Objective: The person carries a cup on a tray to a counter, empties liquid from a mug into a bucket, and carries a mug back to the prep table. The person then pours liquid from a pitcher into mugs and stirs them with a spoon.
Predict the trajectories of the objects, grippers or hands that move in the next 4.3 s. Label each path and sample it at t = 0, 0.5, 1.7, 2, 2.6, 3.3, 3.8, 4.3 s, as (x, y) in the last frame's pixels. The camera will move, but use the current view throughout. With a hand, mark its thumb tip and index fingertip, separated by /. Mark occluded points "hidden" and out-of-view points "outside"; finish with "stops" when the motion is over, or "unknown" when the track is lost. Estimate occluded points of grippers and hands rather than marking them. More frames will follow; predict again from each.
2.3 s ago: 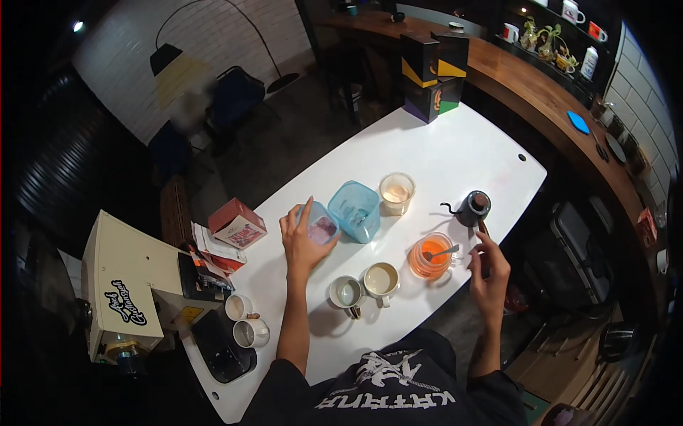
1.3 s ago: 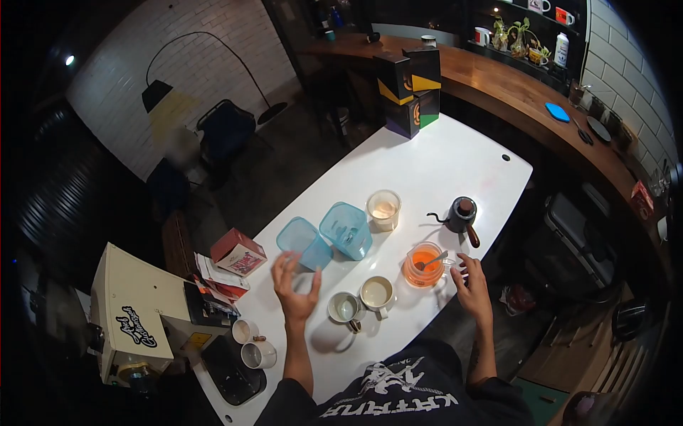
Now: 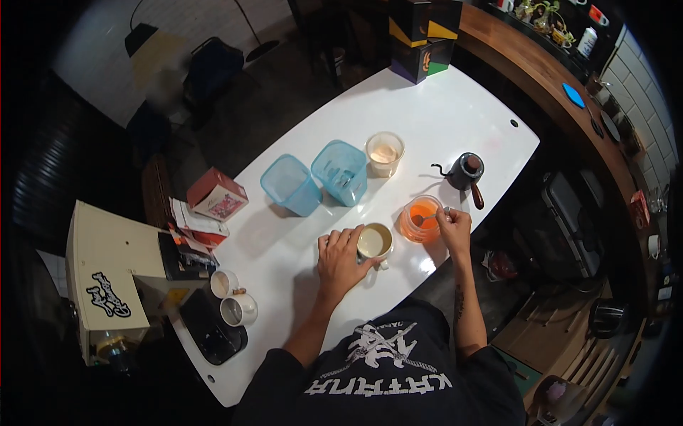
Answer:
clear glass pitcher with spoon: (422, 219) (400, 220) (388, 220) (387, 220) (387, 224) (380, 218) (378, 217) (390, 217)
left hand: (380, 260)/(362, 227) (379, 260)/(359, 227) (376, 260)/(357, 227) (376, 260)/(356, 226) (352, 273)/(327, 221) (358, 270)/(331, 235) stops
right hand: (439, 209)/(444, 227) (411, 213)/(430, 213) (387, 224)/(394, 212) (385, 229)/(392, 215) (383, 231)/(391, 219) (382, 230)/(388, 214) (381, 234)/(387, 220) (396, 203)/(414, 199)

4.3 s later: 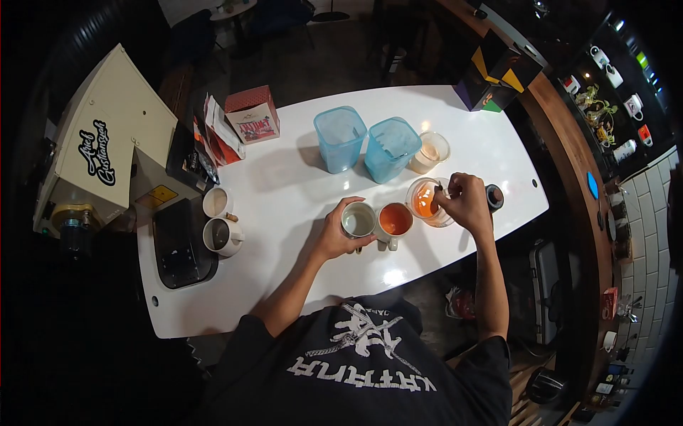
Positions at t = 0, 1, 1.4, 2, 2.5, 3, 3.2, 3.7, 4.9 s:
clear glass pitcher with spoon: (430, 201) (414, 198) (417, 197) (378, 198) (385, 190) (378, 190) (375, 189) (370, 193) (366, 206)
grey-green mug with brown handle: (359, 219) (357, 220) (358, 220) (356, 220) (350, 222) (344, 221) (342, 219) (346, 224) (353, 230)
right hand: (440, 193)/(456, 196) (413, 218)/(421, 204) (427, 196)/(442, 196) (378, 215)/(389, 204) (373, 220)/(372, 206) (362, 225)/(362, 218) (362, 227)/(360, 215) (367, 232)/(362, 218) (374, 241)/(374, 236)

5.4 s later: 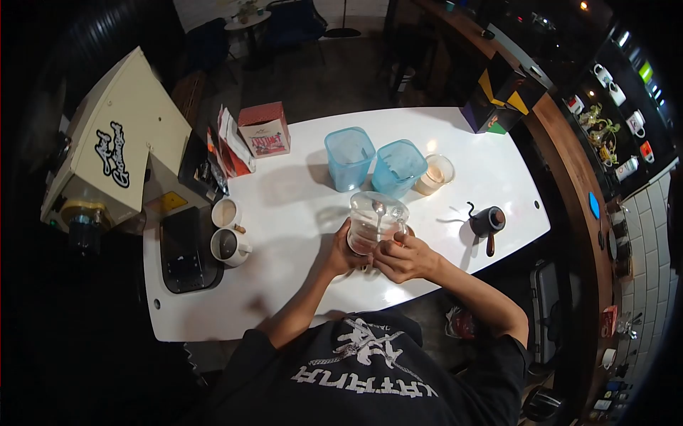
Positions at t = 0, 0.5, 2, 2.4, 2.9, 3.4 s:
clear glass pitcher with spoon: (375, 222) (381, 221) (449, 249) (448, 243) (448, 236) (458, 235)
grey-green mug with brown handle: (360, 244) (359, 241) (331, 235) (330, 238) (341, 235) (339, 235)
left hand: (374, 261)/(360, 218) (377, 259)/(362, 219) (346, 248)/(336, 216) (345, 252)/(337, 220) (357, 252)/(349, 219) (354, 252)/(345, 219)
right hand: (380, 255)/(380, 252) (388, 258)/(387, 254) (469, 253)/(468, 266) (468, 245)/(464, 261) (464, 237)/(462, 251) (397, 265)/(429, 234)

